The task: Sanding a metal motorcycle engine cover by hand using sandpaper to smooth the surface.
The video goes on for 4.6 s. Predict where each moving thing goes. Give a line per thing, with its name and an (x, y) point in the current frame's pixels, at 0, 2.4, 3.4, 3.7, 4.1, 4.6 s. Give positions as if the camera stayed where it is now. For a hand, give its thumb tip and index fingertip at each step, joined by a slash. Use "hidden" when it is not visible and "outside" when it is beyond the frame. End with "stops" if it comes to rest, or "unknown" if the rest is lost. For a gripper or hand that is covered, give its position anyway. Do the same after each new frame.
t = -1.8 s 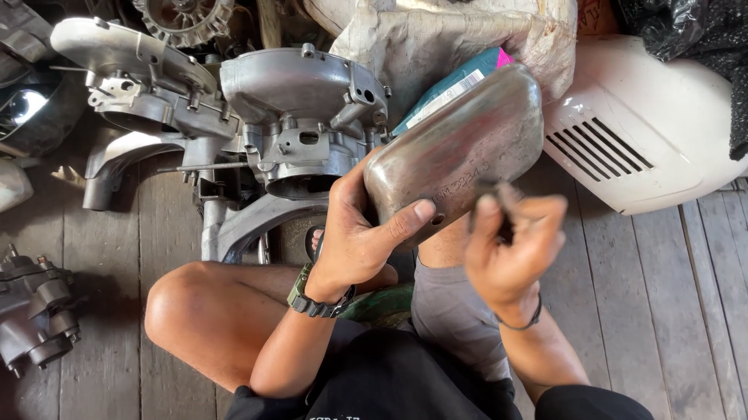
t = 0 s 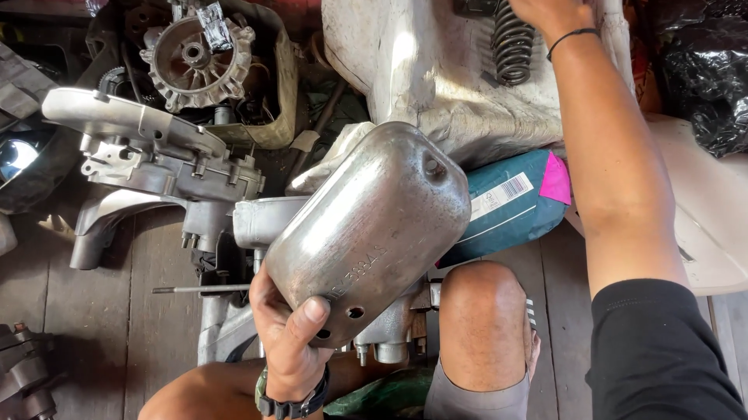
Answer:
silver metal engine cover: (369, 231) (345, 208) (430, 299) (434, 307) (440, 274) (458, 285)
flat dark scraper blade: hidden hidden (496, 360) (497, 339) (465, 329) (455, 344)
left hand: (313, 309)/(294, 245) (302, 278)/(296, 230) (383, 346)/(375, 311) (385, 350)/(379, 321) (368, 315)/(396, 282) (375, 309)/(408, 282)

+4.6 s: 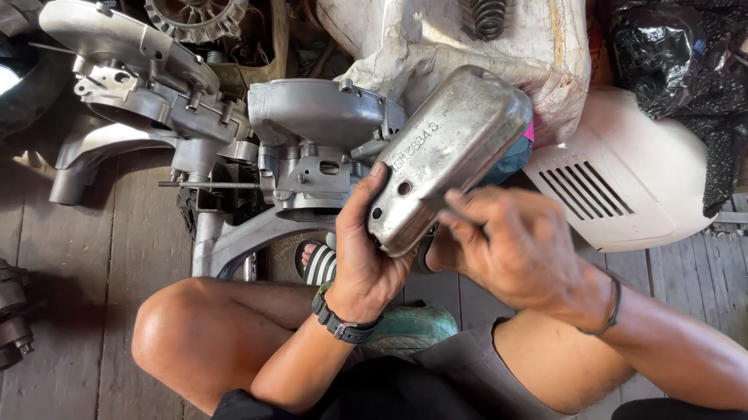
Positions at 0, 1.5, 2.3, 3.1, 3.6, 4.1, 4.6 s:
silver metal engine cover: (449, 156) (479, 120) (483, 119) (480, 122) (484, 123) (477, 127) (468, 129)
flat dark scraper blade: (444, 203) (520, 153) (525, 144) (499, 166) (470, 192) (455, 199) (492, 171)
left hand: (375, 173)/(404, 162) (389, 142)/(419, 130) (394, 137)/(424, 128) (387, 140)/(422, 134) (387, 145)/(420, 135) (380, 145)/(415, 135) (375, 147)/(411, 134)
right hand: (444, 212)/(463, 203) (511, 163)/(545, 164) (517, 161)/(539, 160) (490, 175)/(513, 171) (479, 188)/(501, 183) (474, 196)/(492, 185) (486, 177)/(511, 175)

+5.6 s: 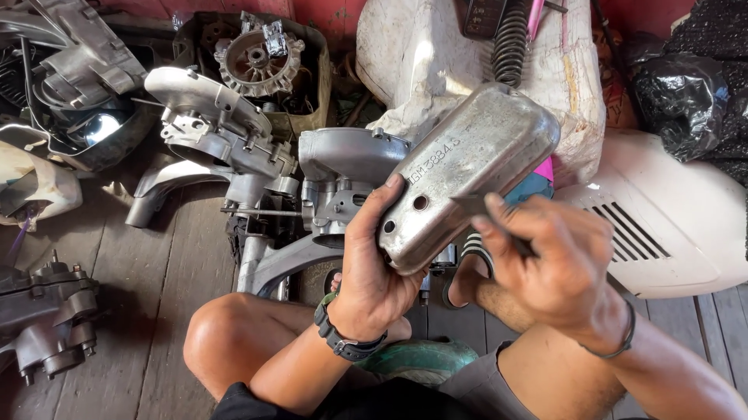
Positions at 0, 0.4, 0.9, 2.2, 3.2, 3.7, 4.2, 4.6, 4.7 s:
silver metal engine cover: (469, 174) (468, 174) (469, 172) (412, 173) (398, 183) (393, 198) (402, 198) (408, 187) (408, 190)
flat dark scraper blade: (472, 207) (459, 215) (459, 212) (484, 187) (515, 144) (535, 141) (547, 139) (549, 139) (544, 150)
left hand: (389, 186)/(424, 175) (390, 186)/(426, 175) (391, 187)/(424, 175) (352, 199)/(381, 189) (349, 194)/(376, 181) (352, 195)/(377, 185) (364, 195)/(389, 181) (357, 200)/(381, 191) (355, 202)/(377, 193)
right hand: (472, 218)/(493, 219) (463, 224)/(484, 230) (460, 223)/(482, 228) (493, 186)/(496, 195) (525, 153)/(520, 182) (547, 147)/(538, 111) (551, 141)/(543, 129) (543, 169)/(536, 181) (536, 175)/(531, 183)

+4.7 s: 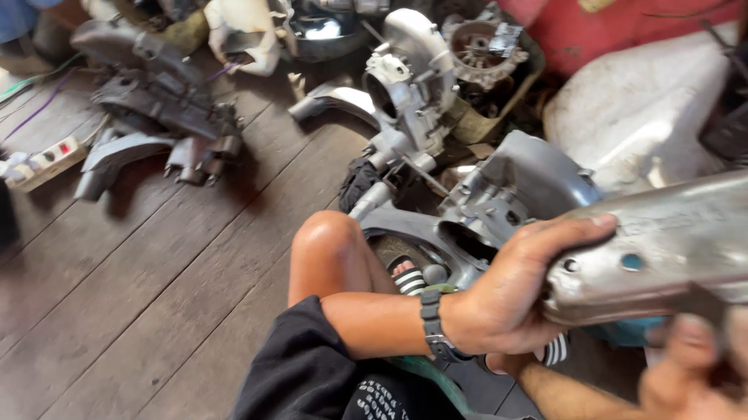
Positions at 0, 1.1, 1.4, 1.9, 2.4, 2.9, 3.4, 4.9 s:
silver metal engine cover: (669, 251) (715, 268) (703, 269) (706, 272) (696, 268) (687, 264) (688, 269) (715, 272)
flat dark scraper blade: (705, 303) (649, 318) (643, 311) (654, 313) (630, 311) (636, 309) (633, 313) (672, 314)
left hand: (597, 225)/(620, 232) (603, 236)/(634, 247) (602, 232)/(628, 242) (609, 234)/(633, 241) (602, 231)/(625, 237) (593, 225)/(610, 232) (596, 232)/(619, 240) (610, 237)/(643, 247)
right hand: (675, 320)/(661, 321) (653, 324)/(685, 351) (649, 320)/(684, 330) (656, 320)/(686, 338) (632, 324)/(662, 327) (638, 319)/(678, 332) (624, 325)/(660, 320) (673, 320)/(712, 348)

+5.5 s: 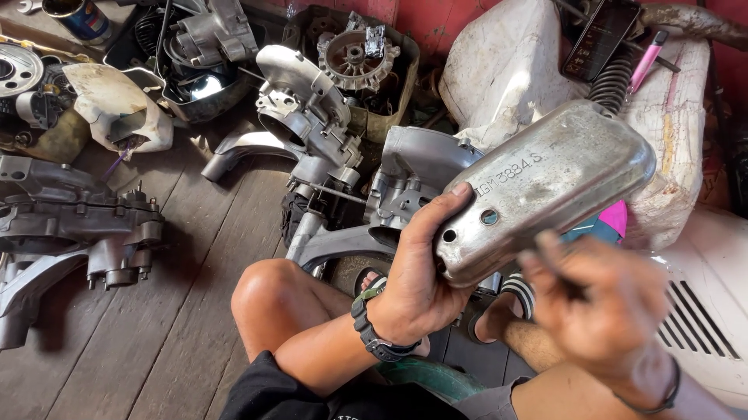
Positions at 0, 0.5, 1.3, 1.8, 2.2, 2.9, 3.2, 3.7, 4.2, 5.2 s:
flat dark scraper blade: (526, 243) (536, 234) (553, 222) (519, 249) (518, 254) (532, 239) (550, 225) (532, 238) (496, 256) (517, 243)
right hand: (533, 245)/(553, 249) (538, 239)/(565, 243) (557, 223)/(590, 228) (537, 247)/(569, 253) (525, 257)/(540, 245) (545, 244)/(568, 240) (549, 230)/(588, 233) (539, 242)/(575, 238) (499, 265)/(519, 260) (520, 248)/(542, 249)

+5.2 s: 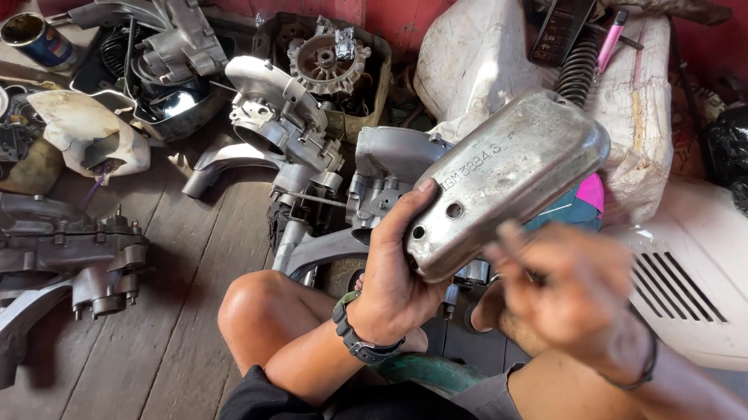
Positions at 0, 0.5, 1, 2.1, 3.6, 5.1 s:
flat dark scraper blade: (491, 236) (504, 221) (508, 216) (564, 177) (573, 180) (548, 191)
left hand: (422, 191)/(456, 182) (420, 191)/(452, 177) (423, 191)/(454, 177) (422, 195)/(448, 182) (420, 196)/(445, 177) (507, 234)/(489, 159)
right hand: (495, 240)/(515, 240) (505, 229)/(527, 237) (509, 229)/(531, 225) (564, 189)/(596, 192) (573, 191)/(609, 195) (544, 206)/(576, 199)

